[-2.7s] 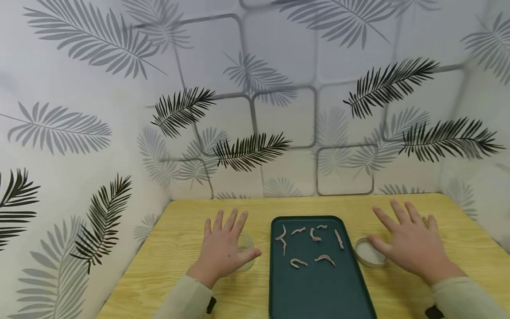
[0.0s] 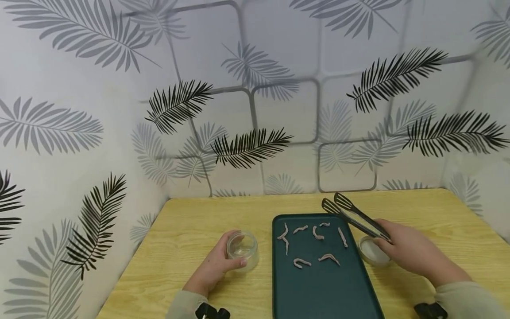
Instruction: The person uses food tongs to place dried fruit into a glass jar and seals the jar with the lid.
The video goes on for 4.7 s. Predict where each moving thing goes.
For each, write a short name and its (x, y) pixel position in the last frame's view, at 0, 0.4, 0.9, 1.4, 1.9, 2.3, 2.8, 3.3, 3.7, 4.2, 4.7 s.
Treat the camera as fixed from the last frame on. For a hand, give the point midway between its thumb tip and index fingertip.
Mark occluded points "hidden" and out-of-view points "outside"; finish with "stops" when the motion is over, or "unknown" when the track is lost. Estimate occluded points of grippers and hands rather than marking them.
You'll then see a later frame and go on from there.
metal food tongs: (366, 224) (343, 229) (331, 233) (331, 234) (330, 231) (317, 232) (291, 237) (282, 244) (286, 241) (303, 239) (311, 243)
short wavy dried fruit strip: (300, 229) (300, 229) (300, 229) (296, 230) (294, 225) (279, 226) (249, 230) (243, 237) (240, 243) hidden hidden
right hand: (363, 226) (344, 230) (336, 233) (337, 235) (338, 231) (327, 232) (303, 238) (297, 245) (300, 242) (312, 238) (318, 241)

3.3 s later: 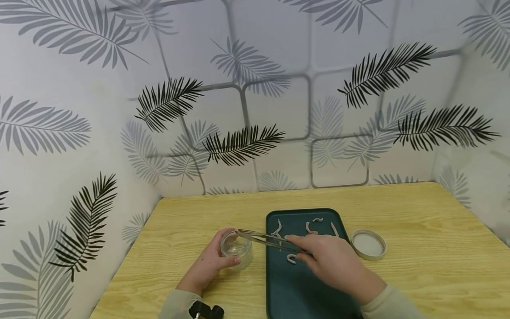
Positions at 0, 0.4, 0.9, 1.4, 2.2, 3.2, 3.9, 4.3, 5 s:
metal food tongs: (274, 240) (278, 237) (295, 235) (304, 239) (306, 238) (301, 234) (279, 234) (268, 233) (270, 233)
thin bent dried fruit strip: (280, 245) (280, 245) (280, 245) (280, 245) (283, 238) (273, 231) (253, 231) (242, 231) (237, 248)
right hand: (289, 241) (292, 238) (304, 234) (310, 237) (314, 237) (309, 233) (292, 235) (282, 233) (283, 234)

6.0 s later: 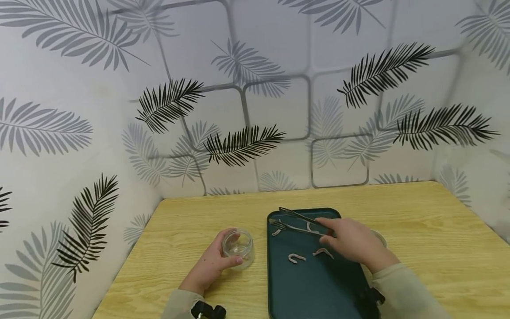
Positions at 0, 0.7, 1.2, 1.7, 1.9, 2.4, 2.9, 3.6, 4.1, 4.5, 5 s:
metal food tongs: (308, 225) (307, 229) (307, 231) (311, 232) (312, 231) (311, 229) (305, 224) (279, 229) (268, 233) (267, 236) (277, 229)
curved dried fruit strip: (279, 229) (279, 229) (283, 229) (283, 232) (285, 232) (285, 230) (278, 224) (251, 229) (241, 233) (238, 243) hidden
right hand: (313, 225) (313, 228) (314, 231) (318, 232) (319, 232) (318, 229) (313, 225) (294, 229) (283, 234) (281, 236) (291, 230)

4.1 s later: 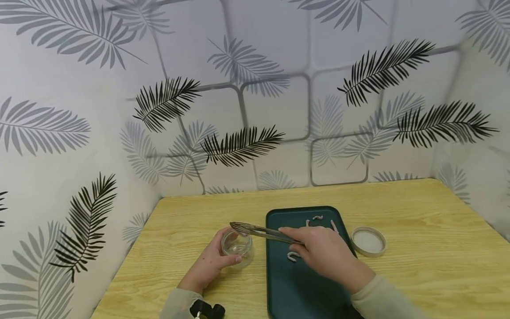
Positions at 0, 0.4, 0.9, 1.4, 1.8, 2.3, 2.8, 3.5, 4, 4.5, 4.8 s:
metal food tongs: (267, 233) (266, 236) (277, 229) (311, 223) (338, 220) (346, 223) (348, 223) (340, 223) (321, 224) (300, 228) (283, 231)
curved dried fruit strip: (240, 232) (237, 243) hidden hidden hidden hidden hidden hidden hidden hidden hidden
small dried fruit strip: (317, 217) (317, 217) (317, 217) (317, 217) (317, 217) (317, 217) (318, 215) (307, 215) (287, 217) (266, 221) (250, 226)
right hand: (282, 233) (281, 235) (290, 229) (318, 224) (342, 221) (351, 223) (351, 224) (343, 223) (329, 225) (310, 229) (297, 232)

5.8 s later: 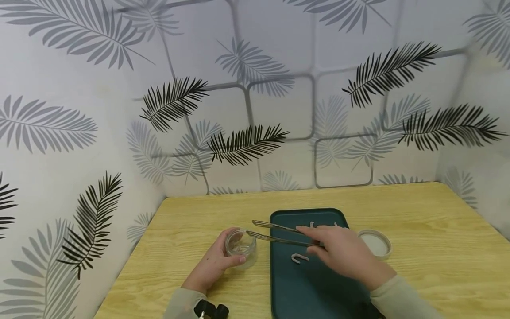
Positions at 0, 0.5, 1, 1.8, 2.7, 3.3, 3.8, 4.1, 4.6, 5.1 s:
metal food tongs: (285, 234) (324, 230) (341, 231) (342, 234) (334, 236) (336, 240) (334, 239) (333, 238) (343, 235) (347, 238)
thick C-shaped dried fruit strip: (312, 224) (312, 224) (312, 224) (313, 229) (309, 235) (307, 234) (309, 235) (308, 233) stops
right hand: (299, 234) (329, 230) (345, 232) (347, 235) (342, 235) (343, 239) (343, 239) (343, 237) (350, 235) (354, 238)

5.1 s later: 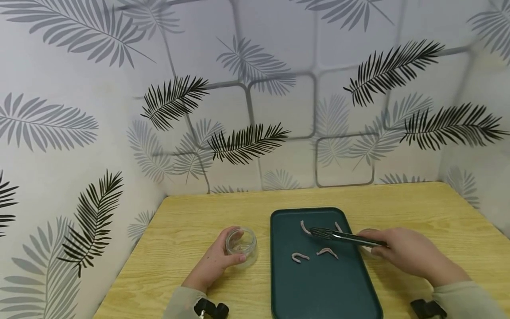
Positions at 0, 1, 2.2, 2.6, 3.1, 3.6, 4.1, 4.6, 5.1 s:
metal food tongs: (348, 237) (290, 234) (329, 252) (324, 248) (320, 243) (313, 239) (297, 228) (280, 225) (278, 227)
thick C-shaped dried fruit strip: (306, 230) (244, 228) (240, 247) hidden hidden hidden hidden hidden hidden
hook-shaped dried fruit strip: (300, 256) (300, 256) (297, 254) (291, 249) (283, 241) (276, 236) (261, 226) (245, 227) (241, 247)
right hand: (355, 238) (304, 234) (337, 248) (335, 243) (330, 238) (324, 237) (309, 229) (291, 224) (289, 225)

